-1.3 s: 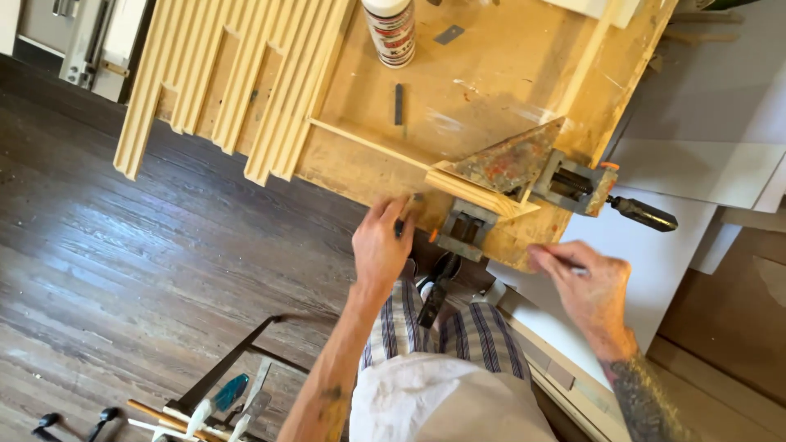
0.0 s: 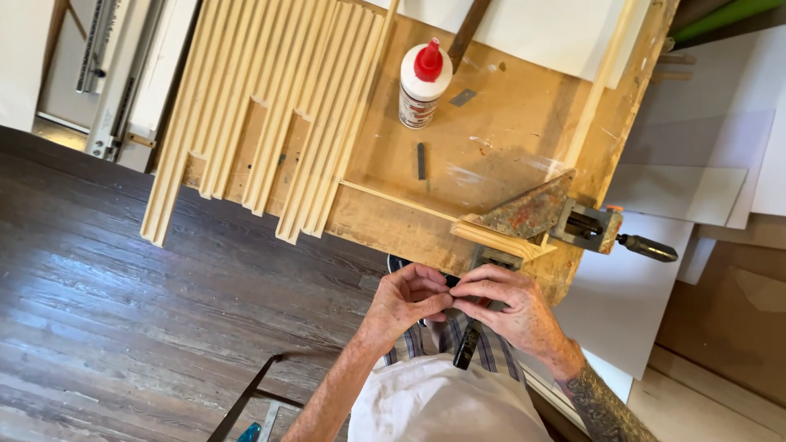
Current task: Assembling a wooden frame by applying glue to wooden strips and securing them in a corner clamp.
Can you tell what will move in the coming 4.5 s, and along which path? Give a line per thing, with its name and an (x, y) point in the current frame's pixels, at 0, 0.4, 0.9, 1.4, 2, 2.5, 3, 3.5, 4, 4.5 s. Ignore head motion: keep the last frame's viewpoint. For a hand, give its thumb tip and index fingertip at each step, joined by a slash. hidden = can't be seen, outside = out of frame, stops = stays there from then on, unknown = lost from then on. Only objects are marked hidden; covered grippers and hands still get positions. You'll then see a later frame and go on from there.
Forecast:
small metal nail-setting tool: hidden hidden hidden (525, 284) hidden hidden (595, 356) (604, 371) (613, 386) hidden
left hand: (452, 302)/(447, 283) (453, 300)/(447, 284) (453, 305)/(453, 295) (418, 238)/(413, 227) (575, 315)/(583, 312) (613, 356)/(597, 365) (541, 382)/(548, 369) (640, 403)/(658, 416) (636, 434)/(639, 437) (611, 383)/(613, 378)
right hand: (454, 298)/(449, 292) (452, 304)/(451, 293) (462, 312)/(464, 308) (531, 285)/(528, 287) (561, 302)/(580, 320) (588, 338)/(597, 352) (598, 359)/(608, 364) (606, 373)/(628, 395) (619, 388)/(615, 397) (608, 378)/(607, 377)

